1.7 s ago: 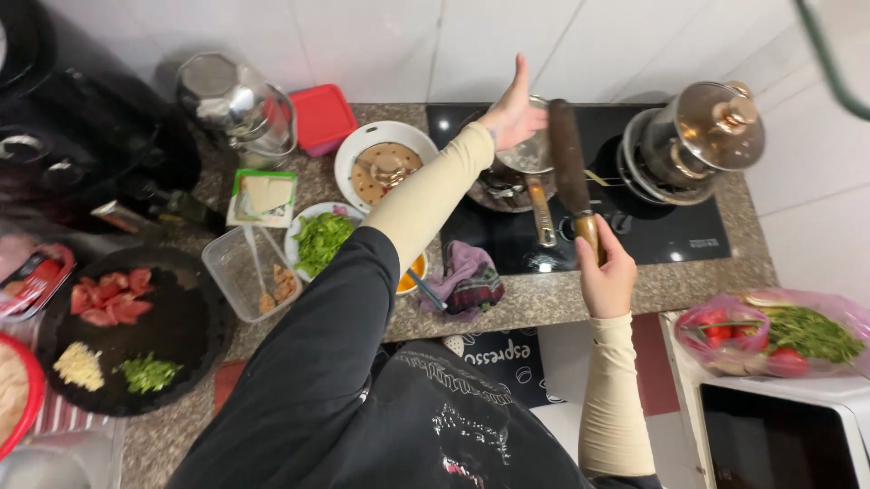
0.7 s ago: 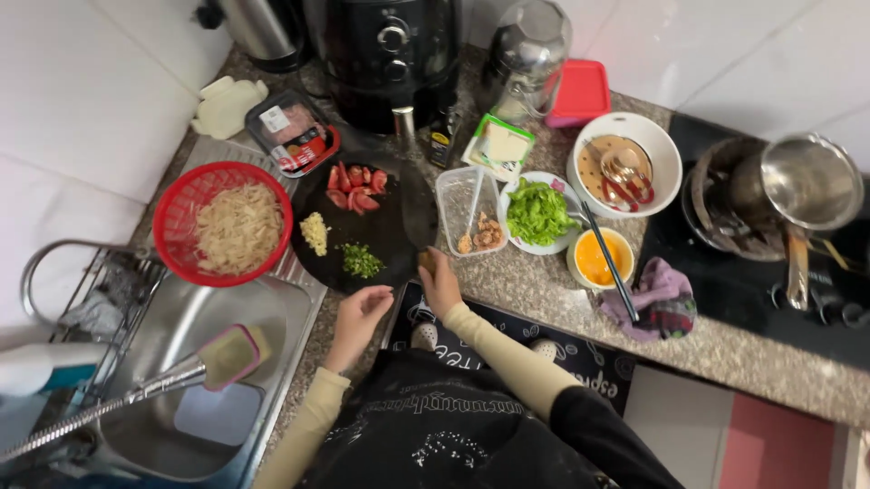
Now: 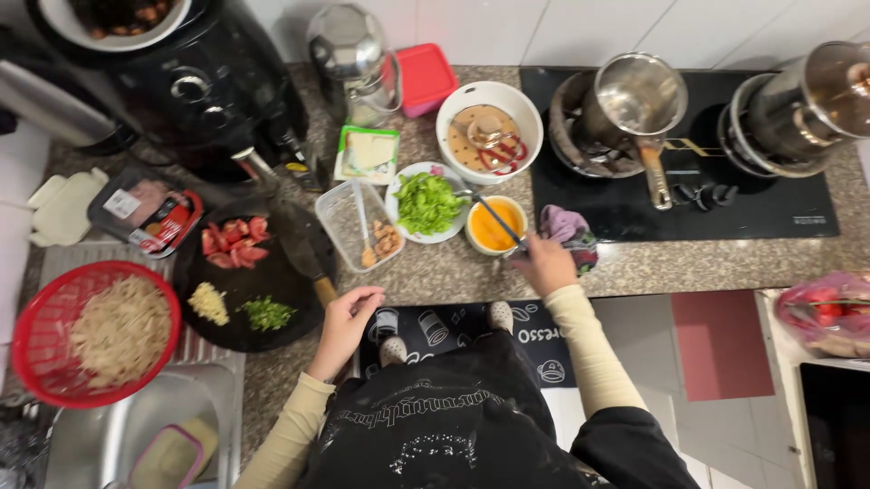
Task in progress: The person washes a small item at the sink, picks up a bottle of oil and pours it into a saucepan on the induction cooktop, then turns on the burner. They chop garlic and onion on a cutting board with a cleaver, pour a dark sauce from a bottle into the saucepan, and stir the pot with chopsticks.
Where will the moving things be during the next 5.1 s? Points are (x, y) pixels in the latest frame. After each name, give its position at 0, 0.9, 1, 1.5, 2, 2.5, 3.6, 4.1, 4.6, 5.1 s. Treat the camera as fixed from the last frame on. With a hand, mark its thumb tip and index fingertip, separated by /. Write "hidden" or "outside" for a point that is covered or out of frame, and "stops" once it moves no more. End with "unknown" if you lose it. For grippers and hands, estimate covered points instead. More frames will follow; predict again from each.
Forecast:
dark blue chopsticks: (499, 221) (691, 172) (783, 157) (828, 143) (867, 145) (815, 101) (726, 84) (690, 88) (689, 71) (715, 78)
dark striped pot holder cloth: (582, 250) (582, 250) (582, 250) (593, 235) (727, 166) (708, 182) (649, 188) (650, 182) (662, 193) (650, 204)
left hand: (377, 298)/(382, 290) (692, 176)/(707, 182) (696, 187)/(697, 186) (582, 248)/(586, 237) (720, 167)/(706, 129) (685, 162)/(658, 139) (655, 174)/(625, 180) (648, 164)/(626, 168) (651, 175)/(642, 180) (641, 189)/(634, 190)
right hand: (515, 264)/(527, 232) (741, 163)/(723, 168) (793, 124)/(769, 138) outside/(845, 138) outside (862, 90)/(841, 100) (728, 80)/(717, 82) (690, 89)/(682, 85) (687, 76)/(678, 72) (713, 80)/(702, 81)

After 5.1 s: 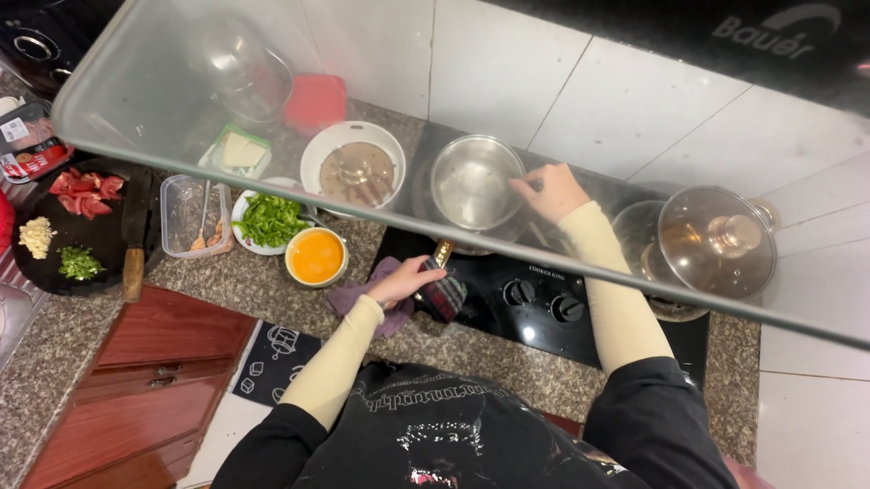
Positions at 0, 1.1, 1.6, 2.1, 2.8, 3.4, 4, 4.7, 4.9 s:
dark blue chopsticks: (522, 186) (515, 178) (501, 182) (488, 187) (506, 184) (492, 195) (489, 202) (482, 200) (484, 197)
left hand: (442, 273)/(444, 272) (445, 265)/(442, 270) (445, 261)/(444, 266) (449, 268)/(430, 266) (446, 268)/(430, 265) (451, 259)/(435, 259) (447, 267)/(439, 266) (437, 266)/(427, 265) (440, 264)/(428, 264)
right hand: (511, 186)/(514, 185) (507, 181)/(505, 176) (496, 181)/(500, 182) (496, 179)/(503, 179) (497, 188)/(497, 182) (488, 196)/(492, 192) (481, 203)/(486, 199) (481, 196)/(482, 190) (477, 198)/(478, 190)

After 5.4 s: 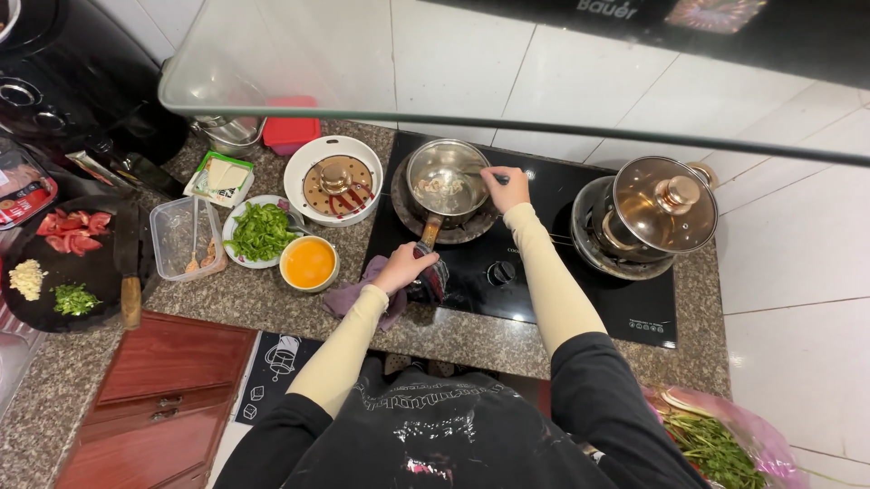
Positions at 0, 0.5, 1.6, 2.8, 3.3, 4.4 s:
dark blue chopsticks: (484, 175) (481, 195) (476, 182) (477, 204) (512, 213) (566, 268)
steel saucepan with wooden handle: (449, 178) (449, 179) (449, 178) (452, 179) (447, 176) (381, 145)
dark striped pot holder cloth: (430, 277) (433, 276) (431, 281) (431, 282) (437, 277) (412, 263)
left hand: (436, 255)/(425, 258) (439, 257)/(427, 261) (436, 265)/(428, 266) (437, 268)/(429, 267) (433, 254)/(434, 259) (397, 247)/(403, 246)
right hand: (480, 175)/(481, 172) (472, 196)/(472, 190) (470, 182)/(468, 180) (475, 202)/(473, 200) (513, 207)/(512, 205) (505, 272)/(505, 273)

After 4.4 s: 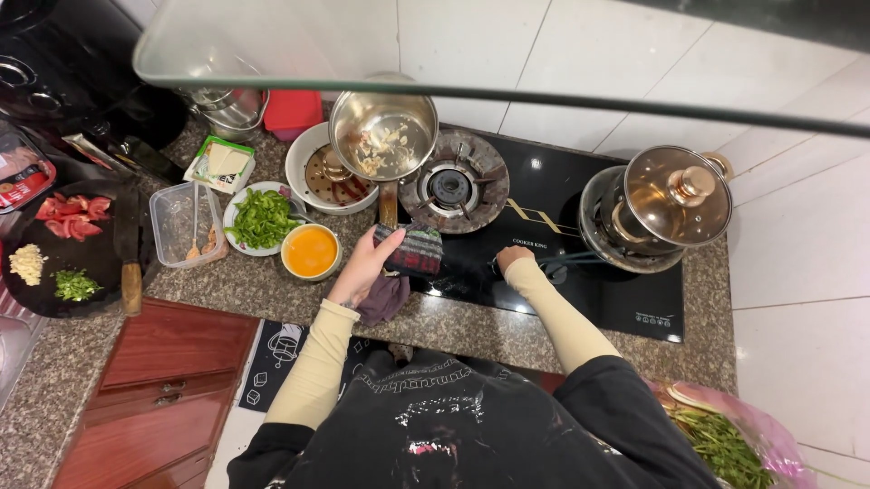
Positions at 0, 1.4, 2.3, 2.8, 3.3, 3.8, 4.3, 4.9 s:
dark blue chopsticks: (568, 259) (552, 292) (597, 163) (482, 183) (472, 176) (456, 179) (487, 177) (498, 177)
steel saucepan with wooden handle: (383, 129) (414, 128) (457, 167) stops
dark striped pot holder cloth: (413, 250) (425, 248) (449, 264) stops
left hand: (399, 233)/(404, 233) (416, 225)/(420, 228) (448, 242)/(448, 247) (447, 241)/(444, 250) stops
right hand: (507, 263)/(507, 264) (510, 254)/(510, 252) (590, 138)/(586, 159) (473, 171)/(473, 175) (464, 169)/(465, 167) (456, 170)/(454, 171) (479, 174)/(482, 171) (490, 174)/(494, 171)

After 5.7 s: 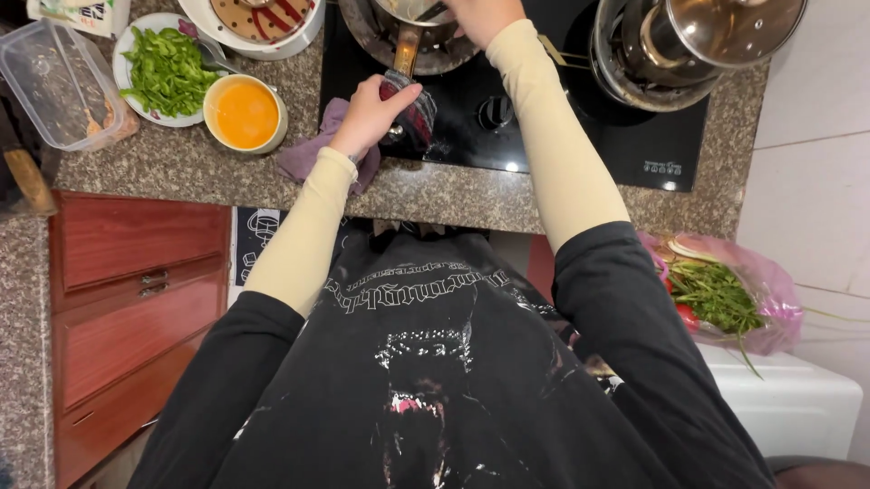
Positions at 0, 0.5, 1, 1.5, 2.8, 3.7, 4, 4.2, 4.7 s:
dark blue chopsticks: (435, 9) outside outside outside outside outside outside outside outside
steel saucepan with wooden handle: (420, 7) outside outside outside outside outside stops
right hand: outside/(450, 5) outside outside outside outside outside outside outside outside

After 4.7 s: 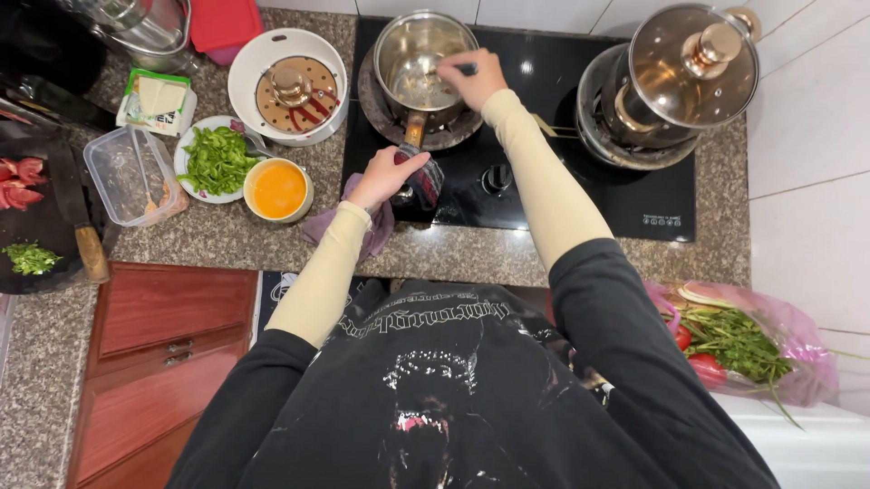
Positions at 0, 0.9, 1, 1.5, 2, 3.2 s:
dark blue chopsticks: (453, 69) (454, 60) (436, 71) (427, 69) (453, 50) (469, 102)
right hand: (443, 64)/(443, 57) (444, 60)/(450, 65) (428, 62)/(432, 68) (426, 65)/(427, 61) (453, 46)/(455, 43) (478, 101)/(476, 96)

